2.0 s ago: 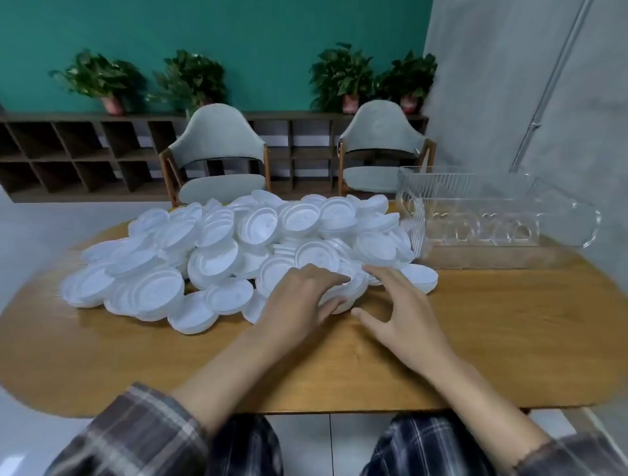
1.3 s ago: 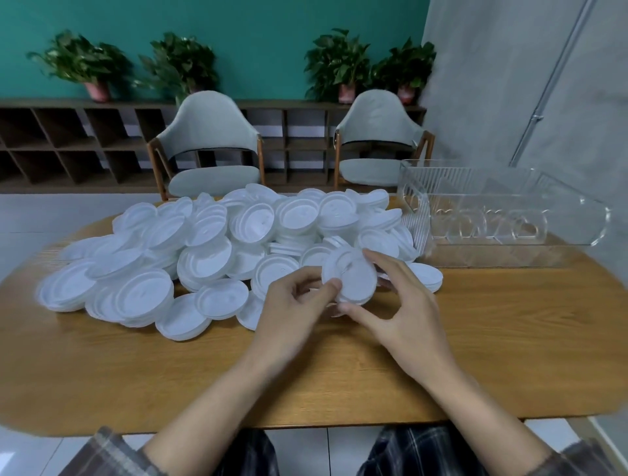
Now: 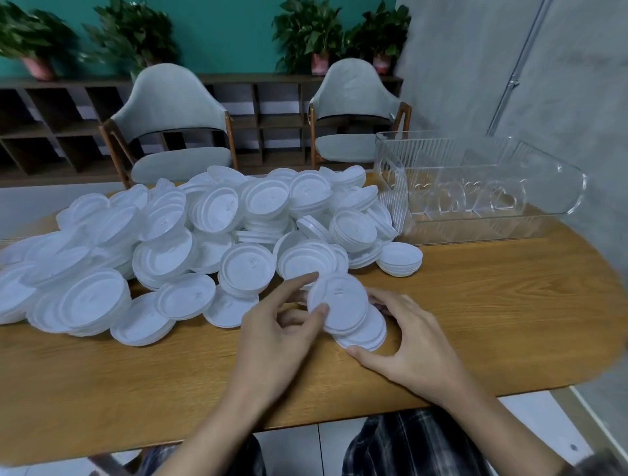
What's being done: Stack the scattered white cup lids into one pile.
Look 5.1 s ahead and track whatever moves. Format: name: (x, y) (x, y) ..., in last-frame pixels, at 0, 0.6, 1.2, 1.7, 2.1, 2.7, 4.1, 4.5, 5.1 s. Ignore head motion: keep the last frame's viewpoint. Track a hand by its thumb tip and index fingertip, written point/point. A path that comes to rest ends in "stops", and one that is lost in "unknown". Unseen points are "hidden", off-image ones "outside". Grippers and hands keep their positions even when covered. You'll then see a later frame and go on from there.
white cup lid: (338, 302) (352, 319) (350, 328) (350, 328) (350, 328) hidden hidden hidden hidden
white cup lid: (306, 262) (306, 262) (305, 265) (314, 280) (339, 308) (345, 321) (342, 323) hidden hidden
white cup lid: hidden hidden hidden hidden (308, 271) (308, 271) (315, 274) (337, 307) (341, 320)
left hand: (323, 308)/(318, 276) (364, 332)/(339, 313) (304, 289)/(310, 271) (320, 303)/(314, 261) (340, 328)/(332, 280) (349, 342)/(334, 297) (306, 300)/(295, 254) (340, 330)/(322, 289) (353, 344)/(335, 289)
right hand: (349, 353)/(357, 292) (347, 360)/(359, 292) (345, 353)/(355, 293) (346, 353)/(354, 298) (342, 353)/(357, 284) (344, 355)/(358, 289) (330, 353)/(343, 291) (329, 351)/(344, 282) (329, 354)/(346, 285)

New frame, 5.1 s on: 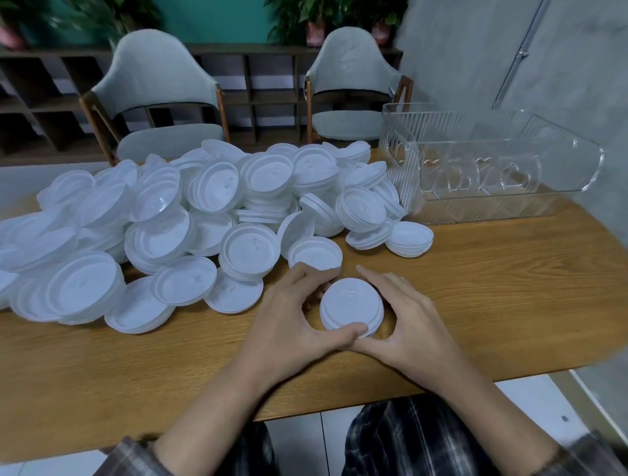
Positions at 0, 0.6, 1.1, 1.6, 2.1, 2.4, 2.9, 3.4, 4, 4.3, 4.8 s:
white cup lid: (315, 255) (315, 255) (313, 256) (325, 265) (342, 300) (349, 306) (348, 309) (354, 303) (354, 303) (354, 303) hidden
white cup lid: hidden hidden hidden hidden (314, 260) (314, 260) (314, 260) (313, 260) (317, 256) (331, 265) (347, 299)
left hand: (366, 329)/(345, 271) (363, 320)/(345, 289) (311, 286)/(321, 272) (312, 272)/(308, 251) (327, 281)/(334, 269) (364, 326)/(350, 275) (349, 334)/(348, 261) (308, 294)/(319, 269) (312, 274)/(306, 256) (312, 273)/(301, 229) (330, 285)/(332, 271)
right hand: (341, 339)/(355, 267) (336, 345)/(354, 269) (344, 334)/(358, 276) (353, 327)/(356, 266) (340, 343)/(352, 265) (345, 340)/(351, 268) (342, 341)/(353, 268) (344, 332)/(359, 265) (344, 332)/(358, 270) (343, 336)/(355, 263) (338, 344)/(353, 258)

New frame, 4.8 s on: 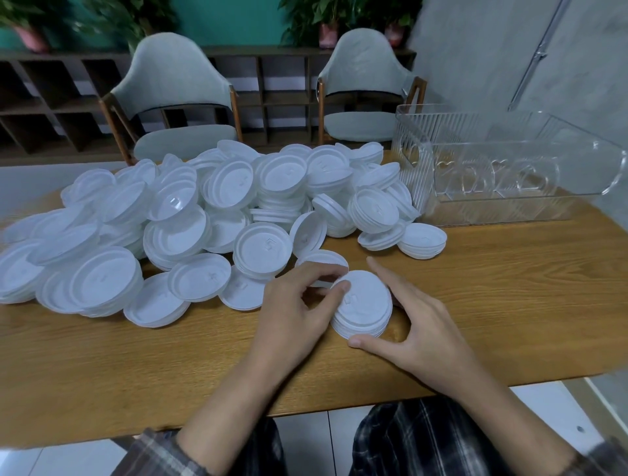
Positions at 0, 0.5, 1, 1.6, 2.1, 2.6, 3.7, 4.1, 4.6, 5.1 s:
white cup lid: (322, 264) (322, 264) (322, 264) (322, 264) (320, 261) (334, 269) (351, 289) (353, 288) (353, 288) hidden
white cup lid: (308, 233) (308, 233) (308, 233) (308, 233) (308, 233) (308, 233) (308, 233) (313, 234) (324, 255) (353, 281)
left hand: (343, 284)/(345, 271) (342, 283)/(346, 275) (341, 283)/(346, 278) (335, 280)/(344, 275) (318, 282)/(318, 279) (311, 268)/(313, 239) (361, 301)/(342, 265) (297, 234)/(299, 211) (307, 240)/(315, 225) (364, 302)/(357, 282)
right hand: (351, 344)/(367, 259) (351, 338)/(365, 265) (349, 335)/(361, 268) (349, 335)/(362, 268) (361, 325)/(370, 267) (347, 327)/(355, 250) (342, 324)/(355, 255) (342, 323)/(357, 253) (344, 317)/(361, 249) (349, 317)/(357, 252)

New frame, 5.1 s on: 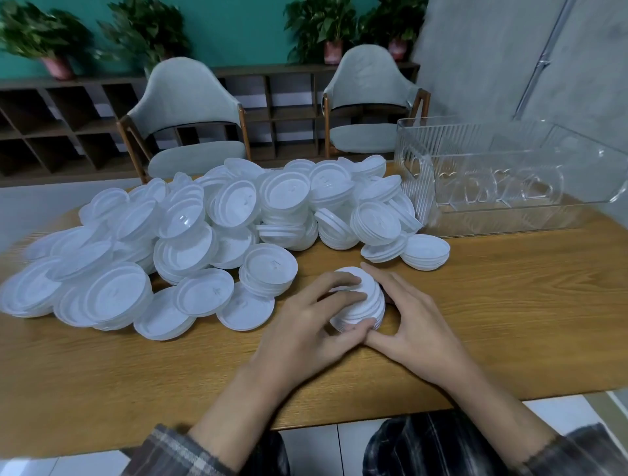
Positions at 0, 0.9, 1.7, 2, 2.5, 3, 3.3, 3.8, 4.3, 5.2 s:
white cup lid: (355, 292) (354, 296) (336, 290) (336, 290) hidden hidden hidden hidden hidden hidden
white cup lid: (270, 265) (270, 265) (267, 262) (299, 260) (335, 287) (339, 289) (337, 288) (337, 288) (337, 288) hidden
white cup lid: hidden hidden hidden hidden (271, 270) (271, 270) (275, 270) (286, 262) (294, 255) (335, 285)
left hand: (366, 312)/(359, 293) (373, 317)/(347, 265) (271, 286)/(280, 262) (290, 266)/(282, 236) (336, 293)/(316, 277) (335, 295)/(314, 290) (284, 293)/(291, 280) (290, 273)/(289, 265) (281, 275)/(279, 241) (347, 296)/(328, 263)
right hand: (352, 328)/(359, 262) (346, 333)/(356, 262) (324, 327)/(340, 256) (327, 323)/(343, 254) (327, 324)/(341, 254) (326, 324)/(344, 255) (327, 323)/(348, 255) (329, 325)/(346, 255) (329, 322)/(345, 250) (325, 322)/(341, 251)

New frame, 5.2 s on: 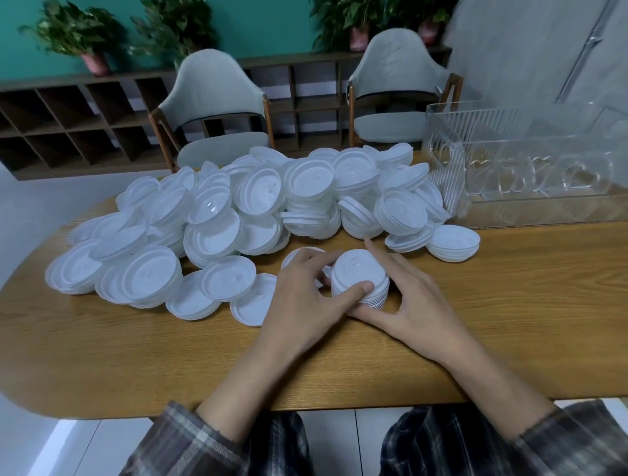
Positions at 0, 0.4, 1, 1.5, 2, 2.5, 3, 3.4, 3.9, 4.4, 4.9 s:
white cup lid: (301, 262) (301, 262) (312, 259) (335, 247) (362, 267) (363, 270) (362, 271) (362, 271) (362, 271) hidden hidden
white cup lid: (253, 299) (253, 299) (253, 299) (253, 299) (253, 299) (253, 299) (262, 292) (268, 287) (309, 252) (357, 260) (354, 270)
left hand: (370, 283)/(352, 250) (364, 281)/(352, 257) (308, 280)/(324, 251) (317, 251)/(319, 217) (371, 279)/(347, 248) (378, 287)/(354, 248) (302, 301)/(299, 275) (286, 309)/(291, 290) (307, 263)/(305, 227) (352, 270)/(342, 251) (366, 285)/(345, 246)

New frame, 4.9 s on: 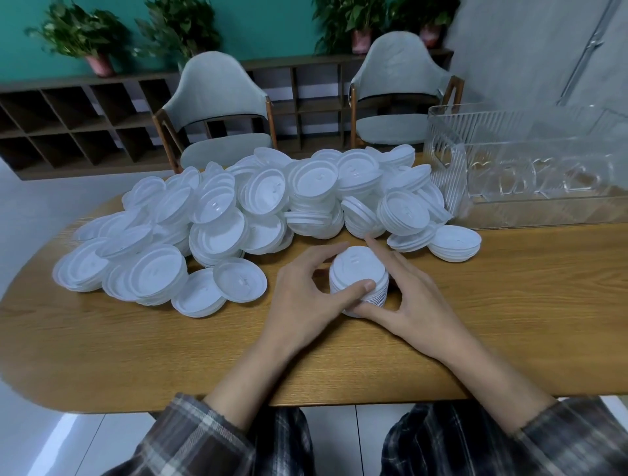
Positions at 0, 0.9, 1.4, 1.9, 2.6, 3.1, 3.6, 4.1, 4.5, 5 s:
white cup lid: (358, 268) (320, 264) (320, 264) hidden hidden hidden hidden hidden hidden hidden
white cup lid: (239, 280) (240, 272) (265, 245) (319, 256) (330, 260) (356, 253) (356, 253) hidden hidden hidden
white cup lid: (263, 234) (263, 234) (263, 234) (263, 234) (263, 234) (290, 228) (321, 221) (347, 244) (354, 249) (355, 250)
left hand: (369, 282)/(348, 245) (243, 310)/(258, 290) (260, 257)/(254, 220) (314, 259)/(303, 243) (324, 269)/(316, 242) (296, 230)/(305, 205) (313, 233)/(302, 209) (352, 253)/(333, 238) (346, 272)/(341, 227) (371, 266)/(347, 236)
right hand: (349, 308)/(364, 235) (310, 296)/(320, 233) (313, 297)/(326, 238) (315, 295)/(330, 227) (317, 296)/(335, 233) (345, 291)/(357, 229) (348, 283)/(359, 228) (347, 281)/(360, 224) (346, 283)/(358, 227) (347, 287)/(359, 228)

